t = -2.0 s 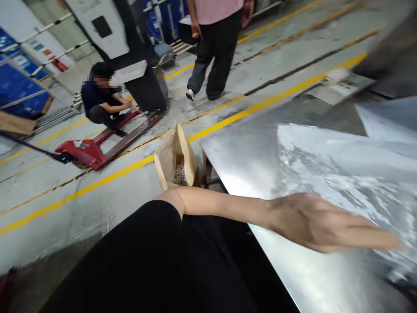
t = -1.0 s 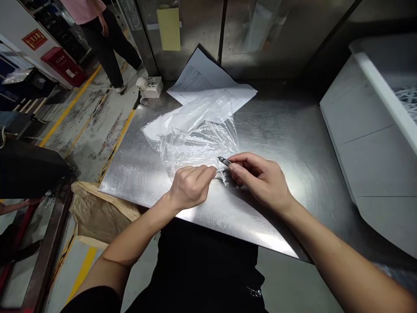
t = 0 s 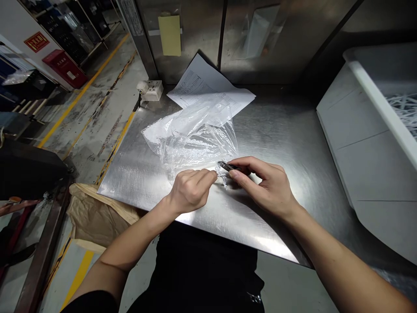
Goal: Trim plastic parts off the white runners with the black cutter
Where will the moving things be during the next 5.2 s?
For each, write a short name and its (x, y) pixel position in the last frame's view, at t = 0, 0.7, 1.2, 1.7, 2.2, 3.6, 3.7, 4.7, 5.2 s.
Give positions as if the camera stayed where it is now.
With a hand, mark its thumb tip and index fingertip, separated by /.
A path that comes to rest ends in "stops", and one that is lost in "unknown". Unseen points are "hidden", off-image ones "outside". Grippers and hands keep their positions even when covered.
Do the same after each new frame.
black cutter: (226, 166) (224, 167) (224, 168) (225, 168) (223, 170) (235, 160) (232, 164) (228, 167) (231, 163)
white plastic runner: (222, 177) (222, 178) (222, 177) (221, 178) (222, 178) (216, 167) stops
left hand: (206, 177)/(213, 181) (207, 178)/(214, 183) (214, 178)/(217, 180) (214, 178)/(214, 180) (213, 178)/(213, 182) (205, 168)/(206, 177) (204, 167)/(206, 176) (208, 168)/(209, 170) (203, 168)/(206, 172)
right hand: (230, 170)/(228, 166) (228, 169)/(225, 167) (226, 168)/(224, 169) (231, 169)/(227, 169) (228, 173)/(224, 171) (241, 161)/(236, 161) (238, 165)/(232, 163) (234, 167)/(228, 165) (236, 163)/(233, 165)

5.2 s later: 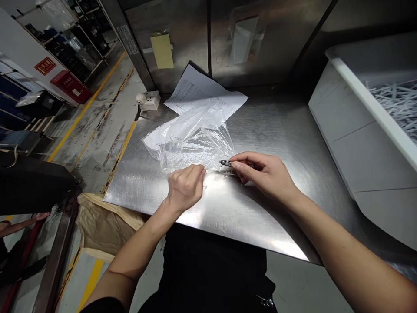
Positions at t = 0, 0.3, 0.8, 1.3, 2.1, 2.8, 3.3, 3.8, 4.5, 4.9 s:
white plastic runner: (212, 170) (212, 171) (212, 172) (214, 171) (224, 174) (224, 175) (220, 173) (221, 175) (221, 173) (219, 171)
left hand: (201, 171)/(204, 174) (201, 170)/(204, 173) (202, 171)/(204, 174) (204, 173)/(205, 177) (210, 178)/(214, 179) (212, 179)/(215, 181) (208, 177)/(211, 180) (210, 178)/(213, 179) (214, 177)/(212, 182) (207, 174)/(211, 175)

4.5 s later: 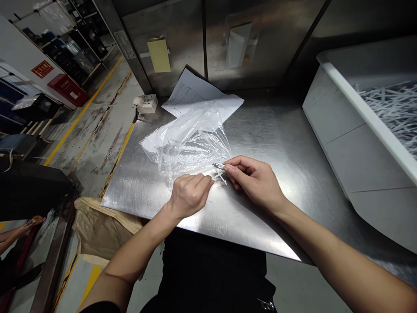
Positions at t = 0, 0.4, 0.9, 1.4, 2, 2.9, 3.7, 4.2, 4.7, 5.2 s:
black cutter: (220, 167) (223, 163) (226, 164) (223, 168) (220, 168) (221, 171) (230, 158) (232, 156) (233, 155) (234, 154)
white plastic runner: (219, 176) (217, 173) (210, 172) (210, 172) (209, 171) (209, 173) (213, 172) (79, 225) hidden hidden
left hand: (212, 180)/(209, 184) (205, 177)/(208, 178) (199, 173)/(204, 177) (199, 174)/(204, 177) (199, 173)/(202, 176) (198, 173)/(201, 176) (201, 176)/(207, 177) (86, 230)/(86, 226) (135, 209)/(136, 200) (210, 200)/(207, 201)
right hand: (223, 165)/(222, 170) (227, 164)/(222, 161) (231, 164)/(226, 163) (229, 169)/(224, 166) (225, 166)/(222, 170) (224, 170)/(221, 172) (234, 158)/(232, 161) unknown

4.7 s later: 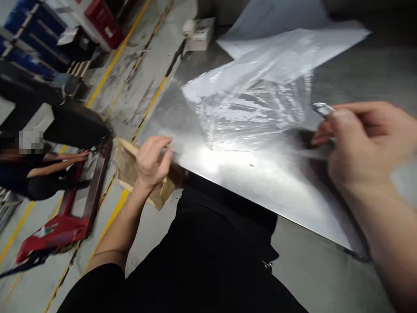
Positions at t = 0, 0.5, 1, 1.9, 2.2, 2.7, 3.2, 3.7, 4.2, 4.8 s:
black cutter: (325, 109) (328, 108) (326, 106) hidden hidden hidden (329, 106) (315, 116) (317, 118) (326, 115)
white plastic runner: hidden hidden hidden hidden hidden outside (294, 131) stops
left hand: (172, 151)/(174, 143) (258, 162)/(251, 163) (260, 119)/(256, 126) unknown

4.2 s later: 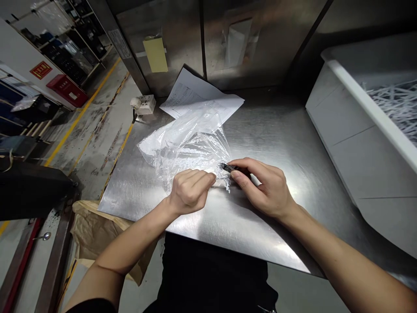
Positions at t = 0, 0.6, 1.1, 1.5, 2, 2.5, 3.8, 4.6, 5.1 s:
black cutter: (229, 168) (232, 166) (228, 168) (227, 168) (225, 167) (224, 170) (223, 169) (231, 159) (231, 164)
white plastic runner: (223, 179) (222, 179) (223, 180) (224, 179) (223, 177) (222, 180) (222, 177) (216, 172) (213, 170)
left hand: (208, 179)/(214, 181) (208, 179)/(213, 183) (208, 180)/(213, 184) (208, 181)/(214, 185) (212, 181)/(216, 182) (211, 180)/(214, 182) (213, 181)/(210, 189) (205, 173)/(209, 176) (201, 172)/(206, 178)
right hand: (234, 171)/(228, 167) (237, 169)/(232, 165) (234, 172)/(229, 168) (233, 171)/(227, 168) (228, 168)/(226, 172) (228, 171)/(225, 172) (226, 167)/(225, 175) (238, 161)/(233, 160) (238, 166)/(232, 164)

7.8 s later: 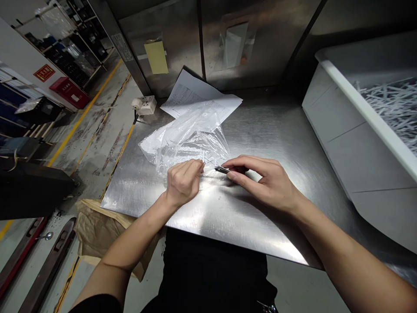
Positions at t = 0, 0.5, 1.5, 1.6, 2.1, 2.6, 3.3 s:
white plastic runner: (209, 169) (210, 170) (222, 174) (222, 174) (223, 174) stops
left hand: (198, 167)/(203, 173) (202, 169)/(203, 173) (208, 175)/(214, 178) (208, 175)/(213, 179) (208, 177)/(211, 184) stops

